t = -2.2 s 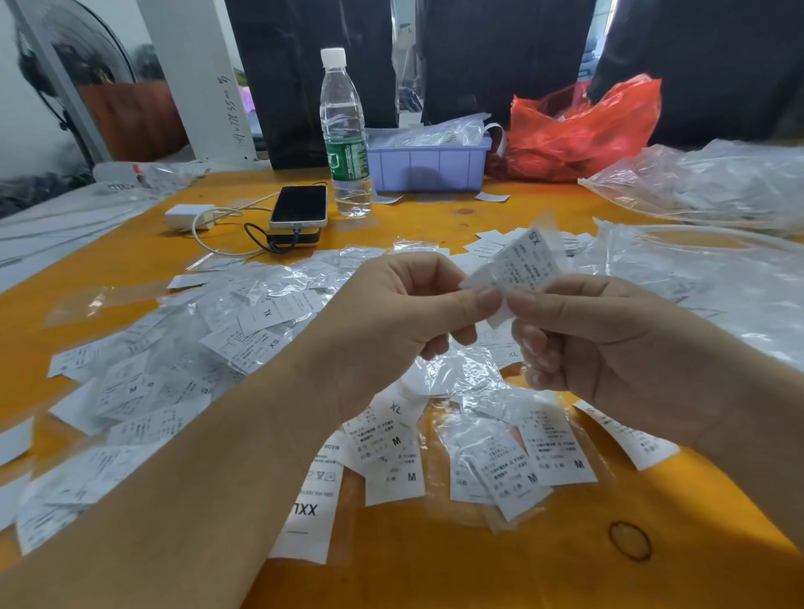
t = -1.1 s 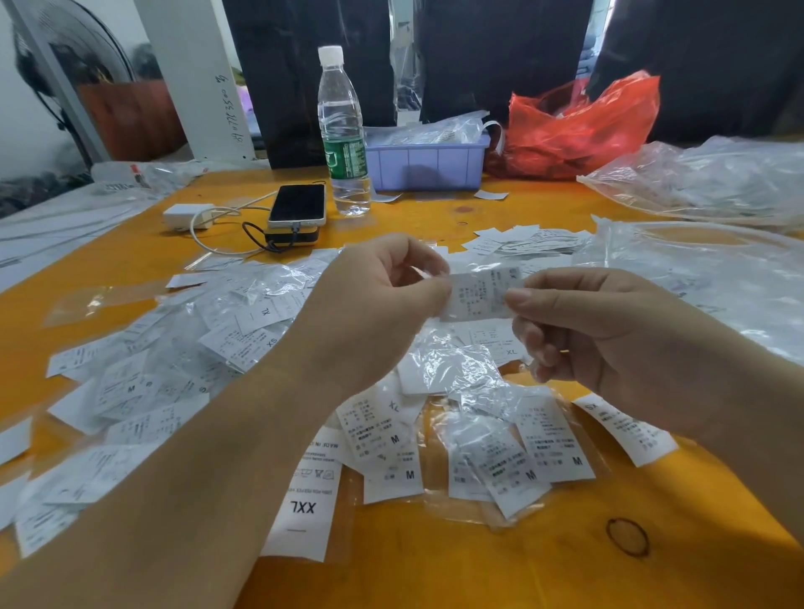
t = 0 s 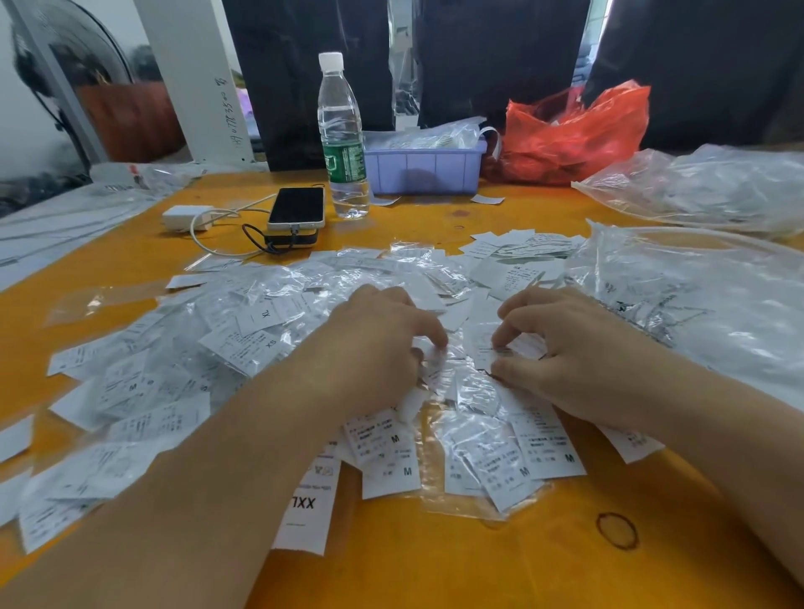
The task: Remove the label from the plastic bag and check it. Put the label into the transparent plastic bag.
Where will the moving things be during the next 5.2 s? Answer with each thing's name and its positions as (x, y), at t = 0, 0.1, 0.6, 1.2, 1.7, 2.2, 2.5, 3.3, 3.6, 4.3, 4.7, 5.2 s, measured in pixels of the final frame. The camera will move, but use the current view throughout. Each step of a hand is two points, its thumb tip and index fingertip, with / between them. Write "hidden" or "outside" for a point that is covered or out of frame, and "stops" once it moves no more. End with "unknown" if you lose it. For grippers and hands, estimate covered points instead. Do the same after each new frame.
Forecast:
white XL size label: (484, 344) (484, 344) (484, 345) (493, 322) (489, 325) (472, 319) (468, 319) (480, 312) (499, 340) (675, 354) (680, 364) (470, 308)
left hand: (427, 342)/(457, 338) (421, 335)/(445, 328) (464, 330)/(476, 319) (485, 334)/(497, 330) (505, 301)/(485, 343) (474, 305)/(481, 327) (485, 307)/(461, 328) (491, 304)/(494, 317) (518, 333)/(496, 360) (669, 329)/(677, 340) (678, 333)/(682, 342) (464, 280)/(464, 286)
right hand: (483, 358)/(485, 345) (481, 365)/(488, 347) (492, 353)/(479, 331) (498, 322)/(481, 292) (473, 346)/(464, 285) (490, 316)/(491, 316) (493, 313)/(495, 309) (504, 306)/(506, 291) (506, 297)/(492, 295) (778, 394)/(751, 406) (782, 392)/(716, 373) (529, 275)/(539, 287)

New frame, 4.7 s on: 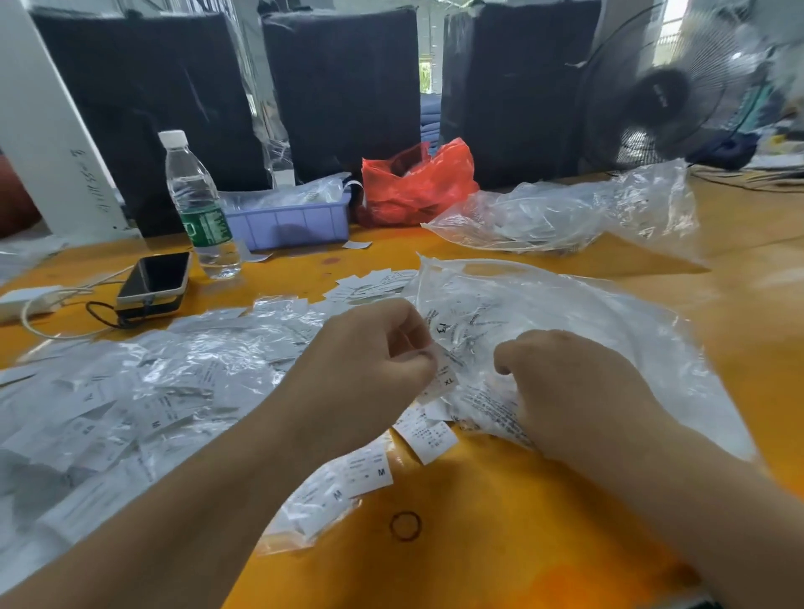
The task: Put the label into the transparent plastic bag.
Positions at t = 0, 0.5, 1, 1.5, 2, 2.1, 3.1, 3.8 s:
white XL size label: (438, 375) (276, 359) (251, 374) (262, 371) (240, 366) (242, 371) (259, 396) (248, 376)
small transparent plastic bag: hidden (331, 333) (269, 354) (276, 339) (271, 323) (266, 327) (281, 381) (269, 322)
left hand: (438, 351)/(433, 358) (270, 334)/(265, 341) (226, 341)/(268, 351) (259, 333)/(268, 357) (246, 319)/(248, 348) (245, 328)/(257, 354) (277, 359)/(280, 375) (271, 343)/(260, 362)
right hand: (532, 380)/(496, 374) (324, 322)/(337, 330) (276, 333)/(288, 355) (274, 369)/(301, 351) (305, 334)/(298, 340) (265, 340)/(277, 348) (263, 390)/(268, 419) (271, 370)/(270, 373)

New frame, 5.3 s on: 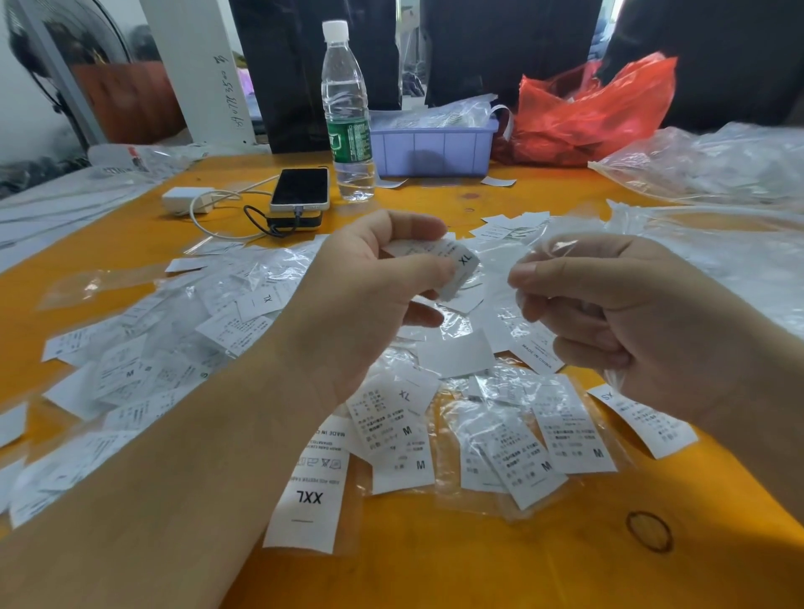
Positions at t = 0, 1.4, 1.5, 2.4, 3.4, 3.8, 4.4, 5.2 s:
white XL size label: (442, 262) (461, 271) (461, 271) (456, 263) (474, 266) (459, 258) (452, 249) (461, 270)
small transparent plastic bag: (521, 257) (527, 265) (526, 265) (518, 272) (525, 268) (518, 281) (519, 271) (529, 259)
left hand: (455, 271)/(456, 237) (485, 289)/(478, 240) (487, 285)/(477, 241) (487, 275)/(464, 238) (490, 292)/(480, 257) (479, 280)/(461, 238) (480, 278)/(457, 227) (499, 308)/(478, 247)
right hand: (516, 284)/(532, 306) (497, 295)/(505, 317) (498, 295)/(505, 320) (489, 307)/(505, 339) (502, 314)/(507, 323) (486, 320)/(481, 341) (489, 309)/(485, 316) (498, 290)/(500, 299)

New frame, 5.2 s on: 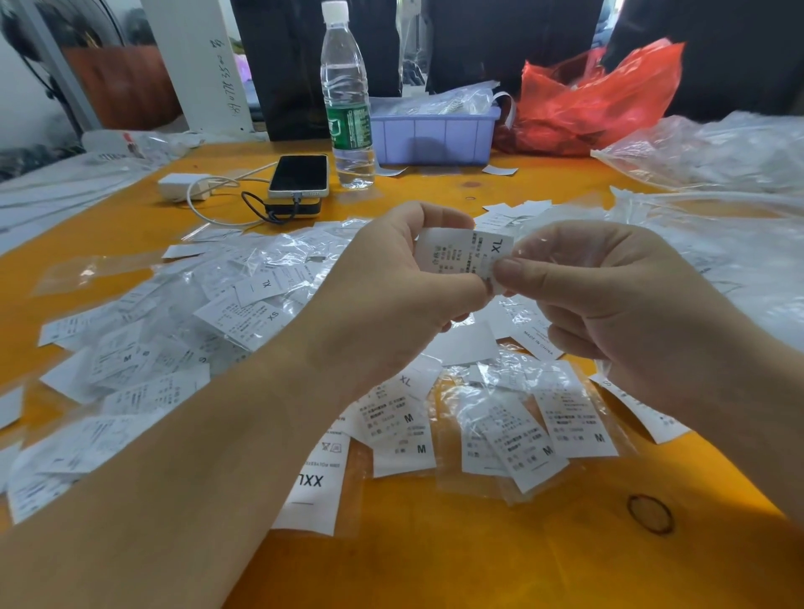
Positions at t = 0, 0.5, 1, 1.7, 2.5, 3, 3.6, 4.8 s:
white XL size label: (464, 254) (462, 255) (465, 250) (499, 241) (512, 243) (520, 245) (527, 253) (413, 306)
small transparent plastic bag: (534, 241) (530, 235) (530, 236) (541, 228) (533, 235) (528, 237) (529, 250) (413, 303)
left hand: (502, 291)/(481, 229) (480, 263)/(479, 261) (486, 245)/(479, 254) (465, 240)/(471, 255) (486, 236)/(472, 245) (496, 239)/(481, 248) (488, 245)/(499, 247) (368, 273)/(396, 247)
right hand: (502, 272)/(503, 283) (495, 294)/(489, 302) (488, 299)/(486, 305) (510, 266)/(487, 276) (503, 262)/(473, 273) (508, 253)/(476, 263) (510, 264)/(493, 280) (482, 315)/(504, 333)

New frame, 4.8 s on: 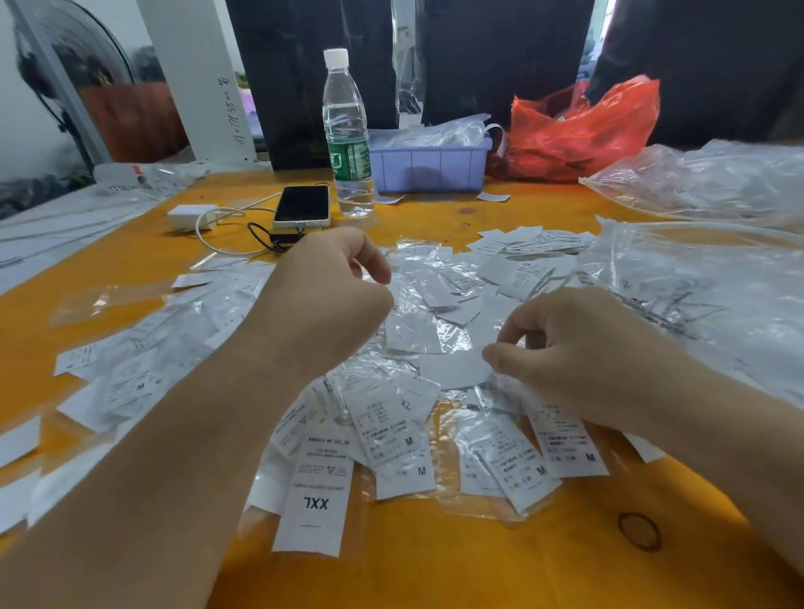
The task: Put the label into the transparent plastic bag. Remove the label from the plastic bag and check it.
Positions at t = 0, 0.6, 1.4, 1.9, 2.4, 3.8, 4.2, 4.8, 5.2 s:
white XS size label: (455, 368) (460, 344) (463, 271) (456, 285) (455, 287) (428, 248) (437, 252) (452, 258) (463, 262)
small transparent plastic bag: hidden hidden hidden hidden (538, 340) (481, 281) (484, 293) (481, 303) (499, 298)
left hand: (369, 302)/(395, 279) (460, 298)/(444, 326) (460, 283)/(456, 253) (464, 281)/(458, 274) (444, 264)/(476, 263) (465, 259)/(463, 284) (500, 267)/(497, 300) (490, 273)/(482, 306) (499, 269)/(480, 297)
right hand: (477, 341)/(499, 357) (477, 330)/(487, 343) (504, 283)/(480, 284) (475, 323)/(474, 274) (566, 208)/(474, 248) (479, 326)/(487, 340) (471, 336)/(490, 343) (468, 337)/(494, 336) (480, 330)/(478, 331)

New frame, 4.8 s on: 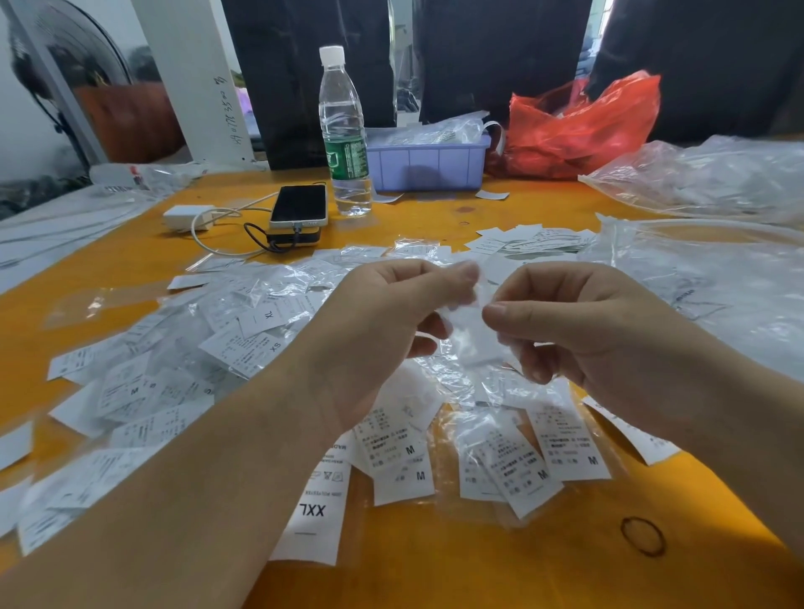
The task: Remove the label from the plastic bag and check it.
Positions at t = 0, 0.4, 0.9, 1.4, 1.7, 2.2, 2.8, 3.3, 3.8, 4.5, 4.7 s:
white XS size label: (448, 258) (458, 262) (431, 246) (443, 268) (450, 275) (459, 289) (423, 256) (447, 271) (452, 286) stops
small transparent plastic bag: (480, 304) (498, 299) (503, 284) (508, 288) (510, 288) (507, 293) (517, 284) (520, 287) stops
left hand: (489, 273)/(480, 306) (498, 269)/(479, 297) (446, 270)/(464, 255) (434, 277)/(468, 241) (450, 274)/(474, 252) (462, 279)/(478, 287) (423, 237)/(440, 252) (450, 256)/(462, 265) (459, 272)/(470, 282) (465, 279)/(475, 286) (466, 277)/(479, 288)
right hand: (466, 339)/(493, 337) (478, 332)/(476, 332) (498, 326)/(486, 324) (486, 321)/(491, 330) (478, 319)/(496, 330) (494, 323)/(508, 342) (494, 304)/(544, 330) (500, 307)/(529, 334) (499, 299)/(520, 326) (506, 280)/(511, 314) (509, 276)/(517, 319)

